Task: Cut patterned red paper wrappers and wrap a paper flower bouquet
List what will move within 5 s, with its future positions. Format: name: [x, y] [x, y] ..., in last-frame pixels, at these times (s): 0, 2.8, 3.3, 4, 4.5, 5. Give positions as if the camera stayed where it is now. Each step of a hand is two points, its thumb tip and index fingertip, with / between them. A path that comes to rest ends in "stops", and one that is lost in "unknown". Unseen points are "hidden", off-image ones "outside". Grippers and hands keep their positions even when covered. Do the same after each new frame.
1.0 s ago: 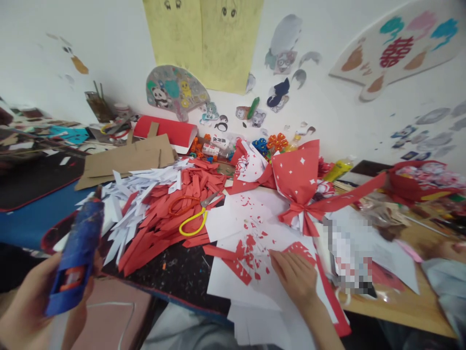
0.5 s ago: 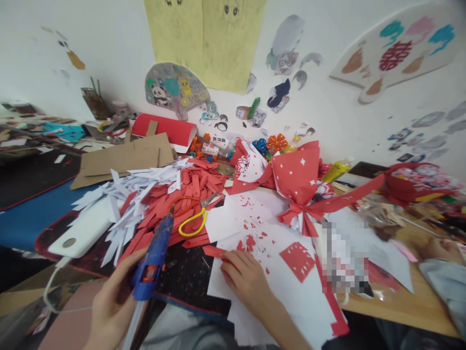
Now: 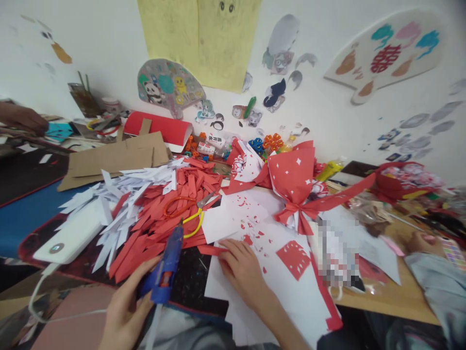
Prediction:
blue hot glue gun: [167, 265] outside outside hidden hidden hidden
tiny white paper star: hidden [67, 340] [173, 303] [320, 202] [326, 172] [316, 177]
left hand: [157, 287]/[156, 262] outside unknown
right hand: [224, 257]/[220, 257] outside/[58, 345] [174, 298]/[174, 304] [325, 205]/[320, 208] [328, 173]/[325, 175] [320, 177]/[316, 179]

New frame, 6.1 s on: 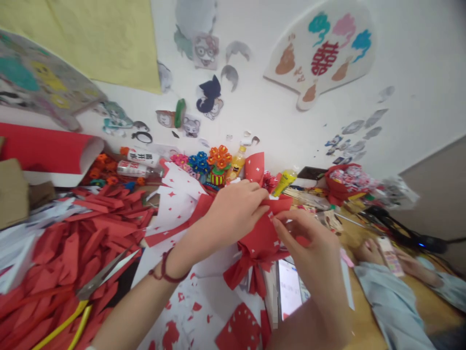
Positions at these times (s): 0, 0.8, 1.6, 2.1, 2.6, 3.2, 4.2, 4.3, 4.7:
bouquet in red star-patterned wrapper: [262, 231] [249, 222] [251, 221] [251, 220] [252, 220] [252, 220] [253, 221] [252, 221] [243, 216]
tiny white paper star: [271, 216] [282, 246] [262, 237] [261, 233] [262, 233] [262, 232] [263, 232] [262, 233] [257, 232]
left hand: [268, 206]/[263, 208] [241, 202]/[245, 189] [249, 210]/[250, 185] [248, 210]/[251, 186] [248, 210]/[250, 186] [247, 210]/[250, 186] [245, 210]/[250, 187] [244, 210]/[250, 187] [249, 230]/[249, 230]
right hand: [277, 222]/[275, 222] [288, 250]/[287, 251] [264, 240]/[262, 243] [265, 234]/[263, 238] [267, 236]/[264, 237] [267, 235]/[265, 237] [270, 235]/[270, 237] [271, 233]/[272, 228] [260, 236]/[260, 237]

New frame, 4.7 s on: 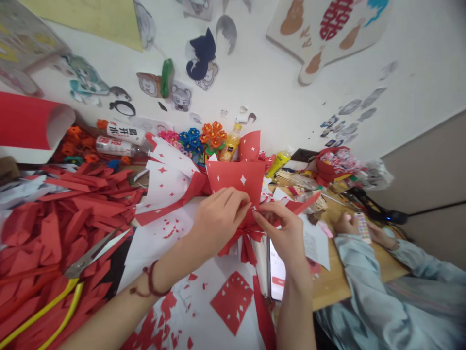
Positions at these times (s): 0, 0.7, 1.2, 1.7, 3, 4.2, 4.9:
left hand: [247, 205]/[247, 206] [246, 211]/[247, 210] [246, 210]/[247, 210] [246, 209]/[248, 210] [247, 210]/[249, 211] [248, 212]/[249, 213] [249, 213]/[251, 214]

